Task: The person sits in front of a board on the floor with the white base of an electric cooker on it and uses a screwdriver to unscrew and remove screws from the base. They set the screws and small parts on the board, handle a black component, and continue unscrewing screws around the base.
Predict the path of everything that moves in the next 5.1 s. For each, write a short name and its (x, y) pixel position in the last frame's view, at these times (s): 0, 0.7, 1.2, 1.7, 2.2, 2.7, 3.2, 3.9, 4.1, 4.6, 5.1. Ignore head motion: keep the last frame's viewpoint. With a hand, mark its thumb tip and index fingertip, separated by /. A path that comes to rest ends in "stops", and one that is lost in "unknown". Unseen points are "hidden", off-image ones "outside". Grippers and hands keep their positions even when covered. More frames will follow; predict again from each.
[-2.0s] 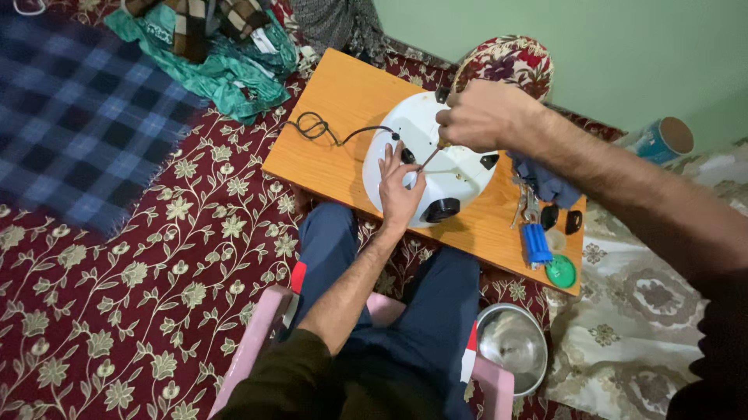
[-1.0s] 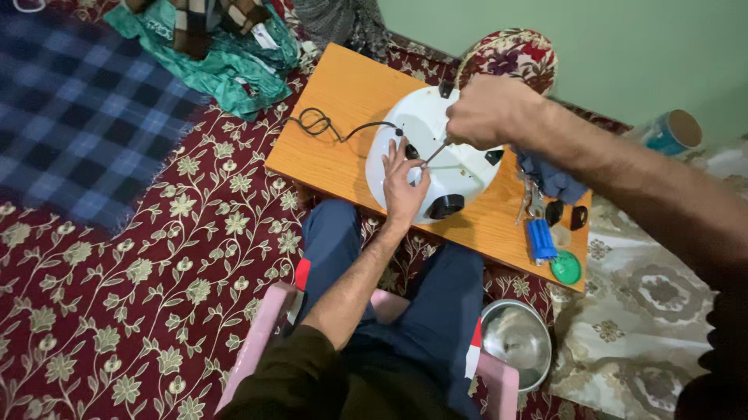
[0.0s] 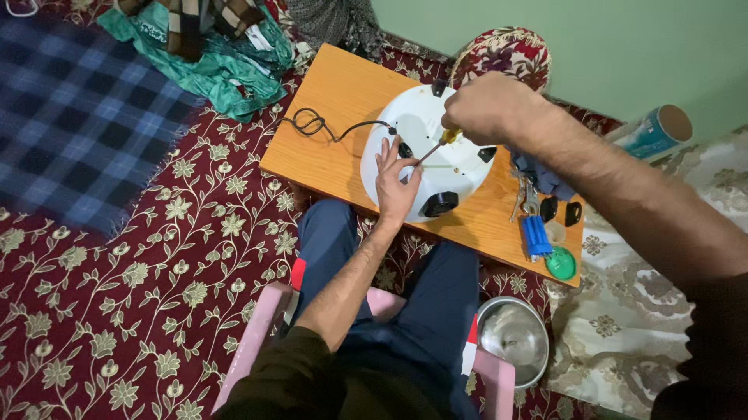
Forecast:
right hand: (469, 124)/(455, 127) (444, 140)/(464, 130) (461, 133)/(460, 127) (459, 149)/(466, 129) (462, 128)/(472, 123) (449, 143)/(461, 129) (454, 140)/(460, 128) (464, 123)/(471, 122) (458, 134)/(469, 127) (450, 150)/(460, 134) (446, 140)/(465, 123)

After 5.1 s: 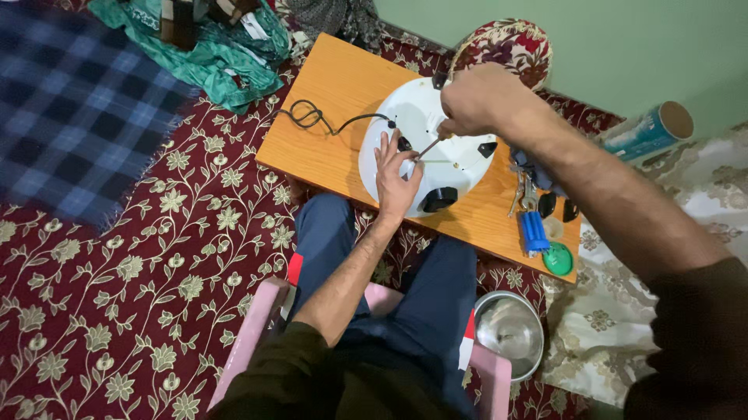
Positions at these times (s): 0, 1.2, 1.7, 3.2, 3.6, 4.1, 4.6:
yellow screwdriver handle: (449, 131) (461, 115) (460, 111) (468, 117) (471, 117) (468, 115) (549, 149)
metal screwdriver shaft: (428, 148) (428, 150) (427, 151) (429, 151) (431, 151) (431, 150) (487, 124)
left hand: (421, 163)/(417, 158) (421, 165)/(418, 164) (423, 165)/(418, 161) (424, 169)/(419, 158) (426, 169)/(422, 158) (427, 168)/(422, 159) (415, 161)/(396, 130)
right hand: (445, 134)/(465, 117) (458, 130)/(466, 97) (449, 123)/(474, 96) (462, 130)/(477, 99) (465, 127)/(491, 102) (460, 125)/(487, 103) (550, 144)/(566, 143)

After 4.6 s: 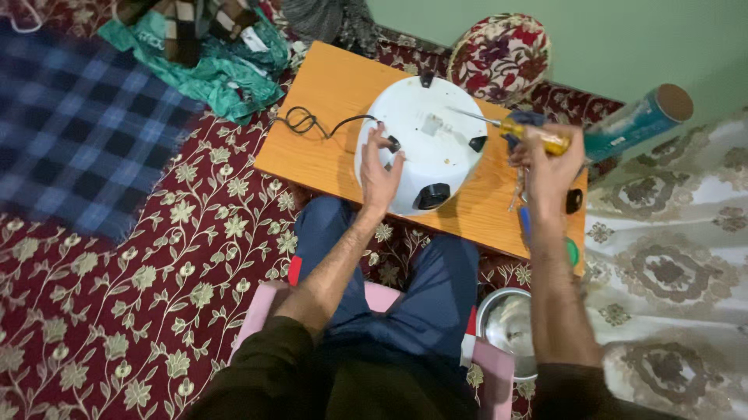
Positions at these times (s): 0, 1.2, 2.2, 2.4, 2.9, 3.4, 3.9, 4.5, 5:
yellow screwdriver handle: (535, 136) (487, 210) (471, 210) stops
metal screwdriver shaft: (471, 115) (491, 174) (469, 174) (469, 174) (469, 174) (469, 174) hidden hidden hidden
small metal screw: hidden hidden hidden hidden hidden (537, 190) (463, 153) stops
left hand: (400, 156)/(379, 127) (382, 120)/(373, 94) (473, 171)/(481, 164) (474, 175)/(481, 169) (469, 167)/(477, 158) (465, 162)/(464, 146) (459, 170)/(458, 150) stops
right hand: (526, 129)/(543, 127) (498, 209)/(508, 198) (565, 228)/(568, 223) (580, 229)/(581, 227) (564, 218)/(564, 219) (537, 181)/(541, 175) (467, 155)/(467, 149) (466, 157)/(464, 148) (470, 164)/(465, 151)

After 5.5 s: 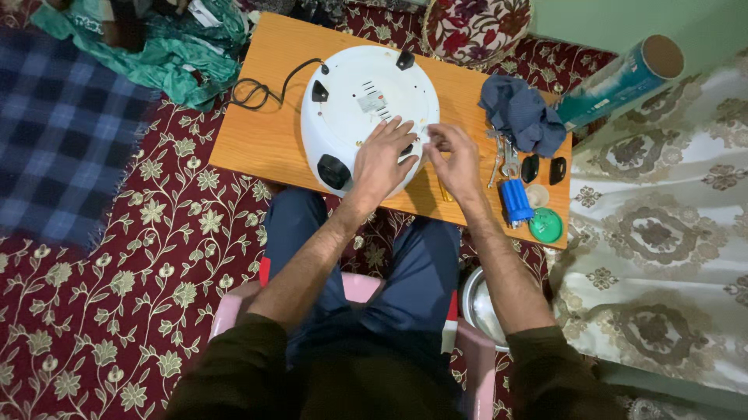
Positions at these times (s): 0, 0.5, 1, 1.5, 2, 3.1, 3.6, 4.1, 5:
yellow screwdriver handle: (445, 189) (446, 178) (516, 104) (513, 96) (494, 193) (498, 88) (482, 80) (478, 80) (521, 138)
metal screwdriver shaft: hidden (435, 158) (459, 140) (459, 140) (459, 169) (440, 129) (434, 127) (432, 127) (465, 121)
left hand: (413, 159)/(414, 136) (415, 160)/(418, 136) (415, 160)/(416, 137) (417, 156)/(415, 139) (421, 157)/(421, 152) (414, 162)/(416, 147) stops
right hand: (432, 146)/(433, 130) (439, 180)/(452, 171) (519, 103)/(532, 87) (523, 97)/(538, 74) (503, 186)/(524, 184) (506, 94)/(528, 61) (488, 87)/(500, 52) (483, 86)/(490, 49) (527, 133)/(550, 126)

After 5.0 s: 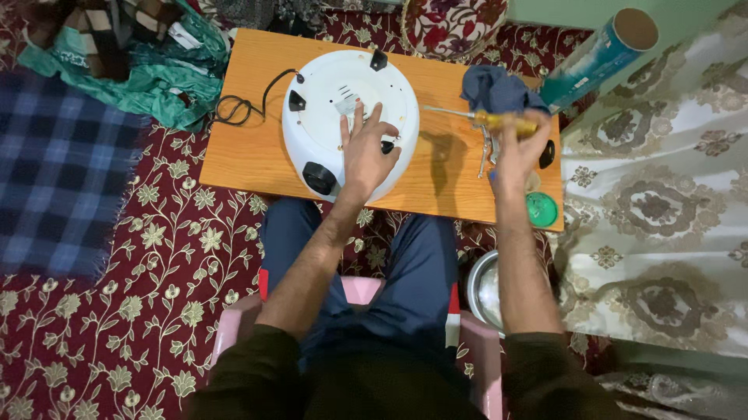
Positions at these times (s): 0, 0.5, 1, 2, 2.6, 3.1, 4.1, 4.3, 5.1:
yellow screwdriver handle: (505, 121) (470, 176) (461, 182) (447, 194) (438, 196) (438, 195) (440, 190) (443, 190) (426, 165)
metal screwdriver shaft: (446, 111) (444, 148) (450, 150) (471, 159) stops
left hand: (398, 152)/(395, 140) (404, 146)/(398, 137) (434, 175)/(437, 154) (459, 190)/(460, 189) (448, 194)/(449, 197) (446, 194)/(446, 196) (449, 191)/(449, 193) (451, 193)/(451, 194) (441, 167)/(444, 146)
right hand: (506, 115)/(528, 106) (467, 164)/(483, 162) (456, 176)/(469, 166) (477, 143)/(488, 153) (506, 149)/(521, 147) (507, 146)/(510, 143) (487, 159)/(502, 148) (488, 148)/(500, 141) (499, 115)/(493, 106)

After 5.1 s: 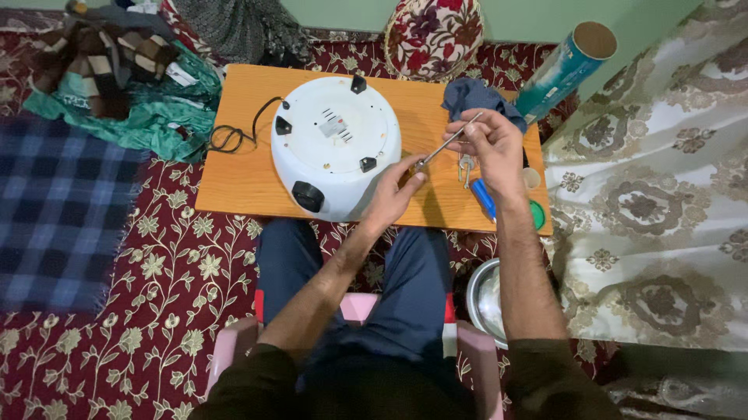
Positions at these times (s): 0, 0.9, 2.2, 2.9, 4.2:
yellow screwdriver handle: (408, 176) (408, 192) (418, 175) (400, 177) (404, 182)
metal screwdriver shaft: (451, 139) (504, 146) (476, 132) (434, 146) (377, 132)
left hand: (422, 177)/(423, 158) (420, 195)/(422, 175) (426, 179)/(430, 166) (411, 180)/(414, 163) (393, 163)/(402, 162)
right hand: (470, 125)/(464, 117) (507, 127)/(509, 120) (486, 130)/(484, 123) (442, 140)/(439, 132) (415, 168)/(400, 193)

